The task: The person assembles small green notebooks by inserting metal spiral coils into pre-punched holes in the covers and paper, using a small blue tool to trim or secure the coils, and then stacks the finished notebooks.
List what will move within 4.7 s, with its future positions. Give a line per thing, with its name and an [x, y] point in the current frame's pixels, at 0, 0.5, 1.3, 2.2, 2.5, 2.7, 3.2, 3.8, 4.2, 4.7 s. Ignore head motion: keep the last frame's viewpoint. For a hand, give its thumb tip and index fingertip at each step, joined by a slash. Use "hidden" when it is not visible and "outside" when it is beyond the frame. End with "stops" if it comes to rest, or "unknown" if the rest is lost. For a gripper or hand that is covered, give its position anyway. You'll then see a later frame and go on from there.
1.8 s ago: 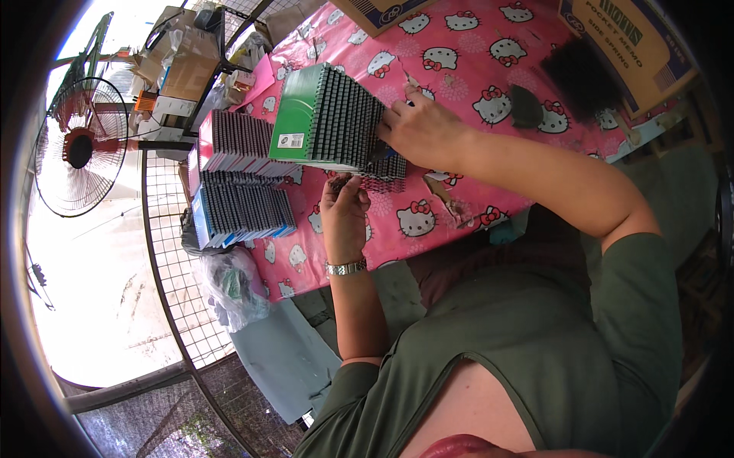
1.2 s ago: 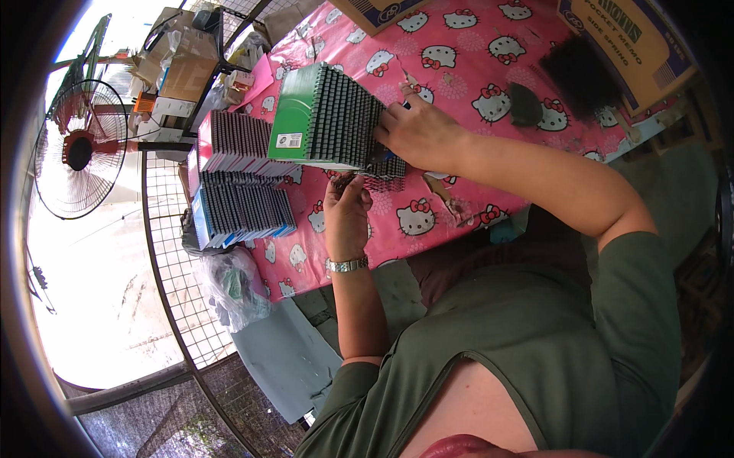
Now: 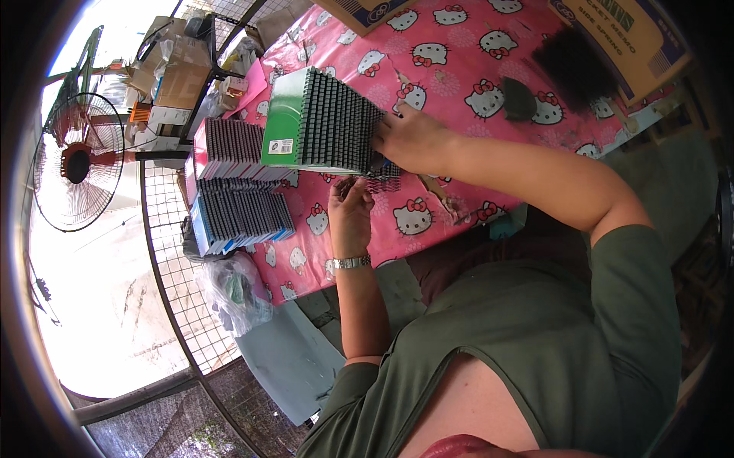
blue-handled cutting pliers: [381, 163] [383, 166] [388, 169] [390, 171] [393, 166] [392, 169] [396, 164] stops
bunch of black wire clippings: [345, 187] [350, 187] [355, 188] [363, 188] [359, 188] [366, 188] [367, 188] [369, 187] stops
left hand: [361, 179]/[351, 178] [367, 181]/[358, 179] [372, 184]/[362, 182] [379, 184]/[367, 181] [373, 186]/[365, 183] [380, 184]/[370, 182] [382, 184]/[371, 181] [382, 183]/[373, 182] [384, 185]/[375, 183] [388, 185]/[379, 181]
right hand: [391, 147]/[387, 142] [395, 148]/[391, 142] [405, 156]/[403, 151] [401, 155]/[400, 151] [406, 153]/[404, 148] [403, 154]/[399, 148] [406, 148]/[403, 141] [407, 148]/[404, 142] [415, 155]/[414, 152] [414, 160]/[417, 157]

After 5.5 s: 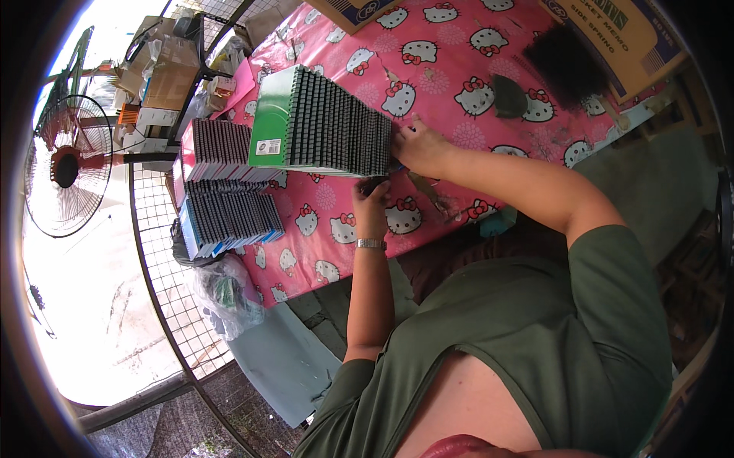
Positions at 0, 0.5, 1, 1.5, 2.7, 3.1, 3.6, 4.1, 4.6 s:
blue-handled cutting pliers: [395, 165] [397, 162] [398, 163] [400, 161] [447, 162] [448, 162] [446, 160] [395, 152] [429, 170]
bunch of black wire clippings: [369, 184] [370, 186] [375, 184] [376, 185] [210, 314] hidden hidden hidden hidden
blue spiral notebook: hidden hidden hidden hidden hidden hidden hidden [299, 174] [322, 176]
left hand: [385, 183]/[373, 178] [387, 184]/[373, 180] [391, 183]/[374, 180] [392, 180]/[376, 178] [203, 303]/[208, 306] [193, 307]/[205, 299] [197, 265]/[192, 270] [251, 204]/[236, 209] [326, 161]/[321, 152]
right hand: [404, 153]/[398, 148] [408, 153]/[404, 146] [407, 155]/[401, 145] [411, 150]/[409, 145] [452, 167]/[439, 147] [452, 166]/[439, 147] [447, 165]/[434, 143] [396, 166]/[390, 135] [437, 173]/[429, 153]

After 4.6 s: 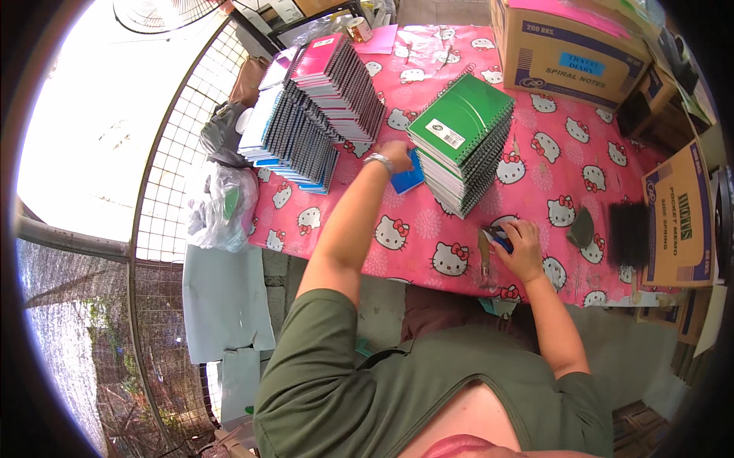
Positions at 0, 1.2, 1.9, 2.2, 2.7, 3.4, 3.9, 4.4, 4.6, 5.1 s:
blue-handled cutting pliers: [499, 238] [518, 208] [484, 188] [489, 191] [494, 191] [494, 196] [491, 197] [489, 197] [479, 212] [479, 214]
blue spiral notebook: [407, 173] [276, 103] [278, 111] stops
left hand: [416, 163]/[415, 153] [269, 126]/[273, 112] [485, 139]/[482, 116] [480, 146]/[484, 113] [473, 151]/[481, 112] [465, 151]/[478, 110] stops
right hand: [502, 245]/[509, 227] [507, 217]/[519, 191] [473, 205]/[476, 177] [481, 199]/[491, 175] [486, 195]/[492, 175] [478, 207]/[483, 191] [482, 206]/[486, 187] [482, 209]/[485, 189] [472, 217]/[470, 206] [471, 215]/[470, 201]

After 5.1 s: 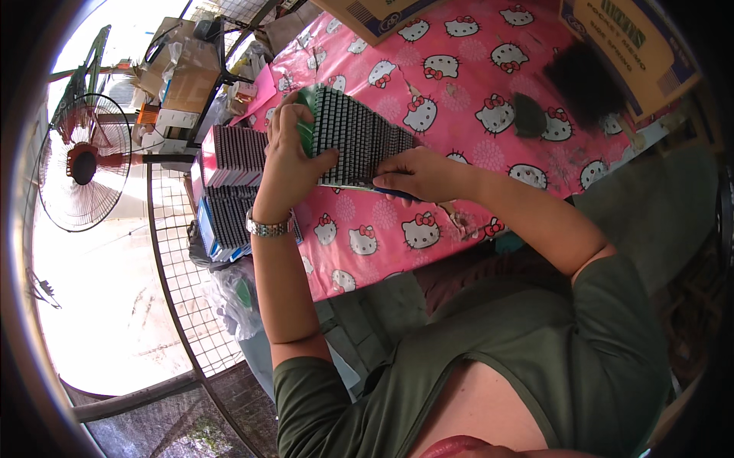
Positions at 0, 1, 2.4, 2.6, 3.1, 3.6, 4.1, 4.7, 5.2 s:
blue-handled cutting pliers: [393, 190] [396, 174] [400, 189] [398, 178] [402, 179] [404, 179] [406, 177] [413, 178] [412, 182]
right hand: [383, 200]/[380, 185] [388, 186]/[388, 171] [392, 195]/[398, 190] [396, 184]/[397, 171] [402, 193]/[395, 173] [400, 187]/[398, 169] [406, 194]/[398, 176] [408, 198]/[405, 185] [410, 193]/[408, 178]

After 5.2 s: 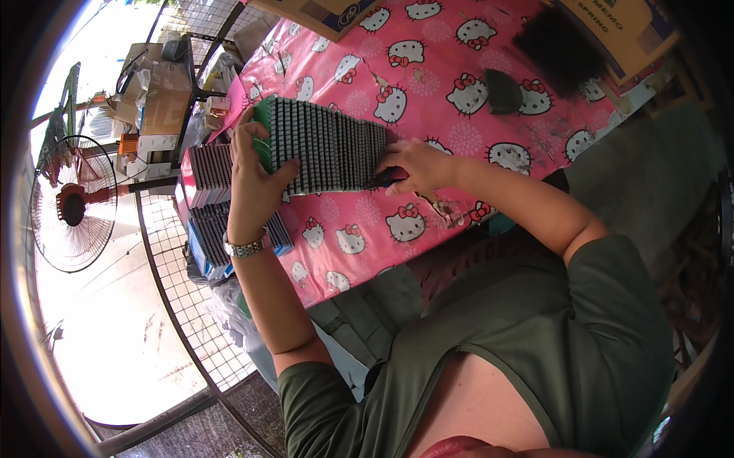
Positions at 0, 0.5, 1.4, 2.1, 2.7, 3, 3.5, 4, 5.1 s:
stack of green spiral notebooks: [313, 148] [313, 148] [313, 148] [313, 148] [313, 148] [313, 148] [313, 148] [315, 139] [331, 126]
blue-handled cutting pliers: [389, 176] [389, 175] [396, 170] [398, 173] [398, 173] [397, 173] [401, 171] [395, 164] [425, 162]
left hand: [292, 162]/[263, 134] [292, 161]/[264, 133] [290, 162]/[265, 134] [289, 161]/[265, 134] [293, 161]/[267, 133] [293, 162]/[266, 134] [229, 202]/[233, 189] [323, 180]/[332, 167] [321, 121]/[338, 121]
right hand: [388, 188]/[385, 172] [388, 187]/[385, 171] [397, 188]/[394, 178] [394, 180]/[396, 167] [400, 189]/[401, 177] [405, 185]/[398, 170] [405, 185]/[402, 171] [401, 180]/[399, 161] [417, 150]/[420, 145]

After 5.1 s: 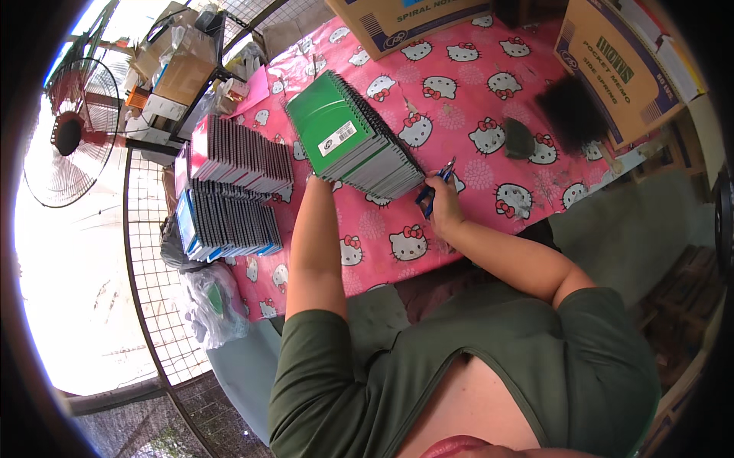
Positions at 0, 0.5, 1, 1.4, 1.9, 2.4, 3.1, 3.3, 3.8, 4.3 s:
stack of green spiral notebooks: [353, 137] [334, 172] [342, 156] stops
blue-handled cutting pliers: [434, 190] [405, 139] [390, 158] [376, 172] [370, 180] [379, 176] [387, 168] [382, 178] stops
left hand: [341, 131]/[354, 136] [349, 228]/[370, 217] [339, 225]/[347, 212] [357, 204]/[352, 210] [352, 205]/[347, 206] [353, 206]/[356, 214] [339, 211]/[343, 208] [354, 210]/[352, 208] [351, 212]/[352, 211] [363, 213]/[359, 213]
right hand: [429, 177]/[432, 173] [397, 128]/[393, 130] [408, 160]/[390, 135] [395, 165]/[377, 146] [397, 160]/[398, 155] [401, 165]/[380, 150] [401, 149]/[394, 144] [399, 157]/[394, 152] [398, 161]/[397, 156] [396, 165]/[396, 159]

